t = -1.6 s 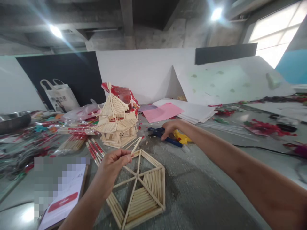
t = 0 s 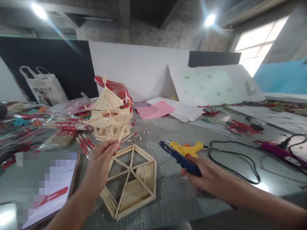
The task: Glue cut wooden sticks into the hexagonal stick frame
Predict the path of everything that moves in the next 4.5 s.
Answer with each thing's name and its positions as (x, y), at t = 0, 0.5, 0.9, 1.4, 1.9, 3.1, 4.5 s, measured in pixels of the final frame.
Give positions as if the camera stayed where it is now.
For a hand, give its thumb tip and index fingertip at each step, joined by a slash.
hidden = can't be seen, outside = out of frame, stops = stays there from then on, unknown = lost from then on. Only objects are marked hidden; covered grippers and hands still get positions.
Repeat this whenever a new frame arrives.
blue-handled cutters: (181, 160) (187, 150) (175, 133) (144, 149) (143, 150) (145, 151) (148, 144)
short wooden stick: (121, 135) (124, 136) (126, 137) (126, 136) (127, 136) (130, 138) (132, 137)
left hand: (120, 144)/(120, 144) (122, 145)/(121, 146) (124, 147)/(125, 146) (123, 146)/(124, 143) (123, 144)/(120, 137) (127, 146)/(123, 139) (131, 140)/(127, 132)
right hand: (188, 174)/(183, 171) (191, 157)/(196, 153) (177, 138)/(181, 138) (153, 158)/(155, 157) (151, 158)/(155, 158) (154, 160)/(157, 157) (152, 151)/(156, 152)

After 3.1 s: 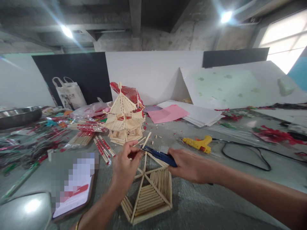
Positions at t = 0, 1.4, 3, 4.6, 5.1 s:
blue-handled cutters: (162, 157) (163, 149) (160, 135) stops
left hand: (142, 151)/(138, 144) (144, 144)/(140, 137) (139, 139)/(138, 138) (137, 139)/(134, 140) (142, 148)/(139, 146)
right hand: (169, 167)/(172, 165) (166, 158)/(171, 159) (155, 129)/(161, 128) unknown

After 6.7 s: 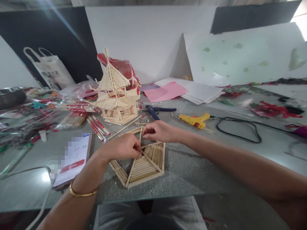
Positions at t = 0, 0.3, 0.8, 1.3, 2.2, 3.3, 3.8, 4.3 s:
blue-handled cutters: (155, 111) (155, 111) (155, 111) (155, 111) (155, 111) (155, 111) (155, 114) (156, 97)
short wooden stick: (142, 152) (142, 152) (143, 149) (143, 147) (143, 148) (143, 148) (142, 137) (141, 127)
left hand: (140, 157)/(139, 159) (139, 156)/(139, 158) (139, 155)/(139, 158) (138, 154)/(138, 158) (138, 155)/(139, 157) (138, 154)/(138, 157) (145, 135)/(142, 140) (141, 128)/(139, 129)
right hand: (146, 138)/(144, 138) (145, 139)/(144, 140) (145, 145)/(145, 145) (146, 145)/(145, 146) (145, 146)/(145, 148) (144, 146)/(147, 148) (154, 120)/(157, 115) (163, 107)/(164, 104)

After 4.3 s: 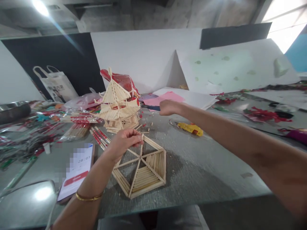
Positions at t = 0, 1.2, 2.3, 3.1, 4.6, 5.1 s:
blue-handled cutters: (154, 108) (159, 137) (157, 138) (156, 138) (158, 125) (158, 125)
short wooden stick: (142, 137) (143, 132) (140, 132) (140, 130) (146, 155) (144, 150)
left hand: (142, 138)/(141, 139) (145, 133)/(142, 135) (144, 133)/(137, 129) (142, 132)/(136, 130) (145, 155)/(144, 157) (144, 152)/(142, 154)
right hand: (162, 117)/(163, 114) (169, 146)/(169, 143) (166, 149)/(167, 146) (164, 147)/(166, 145) (147, 130)/(149, 132) (146, 150)/(151, 156)

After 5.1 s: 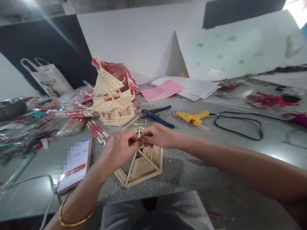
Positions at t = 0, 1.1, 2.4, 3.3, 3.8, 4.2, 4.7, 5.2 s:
yellow hot glue gun: (192, 118) (192, 118) (192, 118) (192, 118) (189, 112) (186, 107) (174, 133) (174, 141)
short wooden stick: (140, 141) (141, 149) (141, 147) (139, 141) (139, 130) (137, 127) (137, 124) (142, 127)
left hand: (139, 143)/(138, 144) (136, 156)/(138, 158) (136, 157)/(139, 158) (139, 136)/(137, 139) (139, 131)/(138, 134) (138, 128)/(135, 130) (138, 127)/(137, 127) (142, 129)/(141, 129)
right hand: (141, 141)/(146, 147) (146, 145)/(148, 148) (149, 145)/(147, 149) (174, 113)/(178, 108) unknown

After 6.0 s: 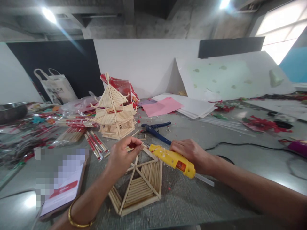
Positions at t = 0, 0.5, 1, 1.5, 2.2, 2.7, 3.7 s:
yellow hot glue gun: (174, 160) (173, 152) (174, 148) (166, 164) (165, 165) (166, 160) (178, 131)
short wooden stick: (141, 144) (139, 140) (135, 143) (140, 146) (140, 144) (139, 147) (140, 173)
left hand: (142, 146)/(140, 146) (139, 144)/(136, 142) (134, 137)/(133, 137) (137, 138)/(137, 140) (138, 139)/(137, 140) (138, 140)/(137, 142) (137, 174)/(139, 179)
right hand: (172, 159)/(177, 161) (174, 150)/(175, 151) (175, 145)/(175, 145) (165, 156)/(167, 158) (165, 155)/(168, 160) (168, 152)/(169, 154) (182, 135)/(183, 134)

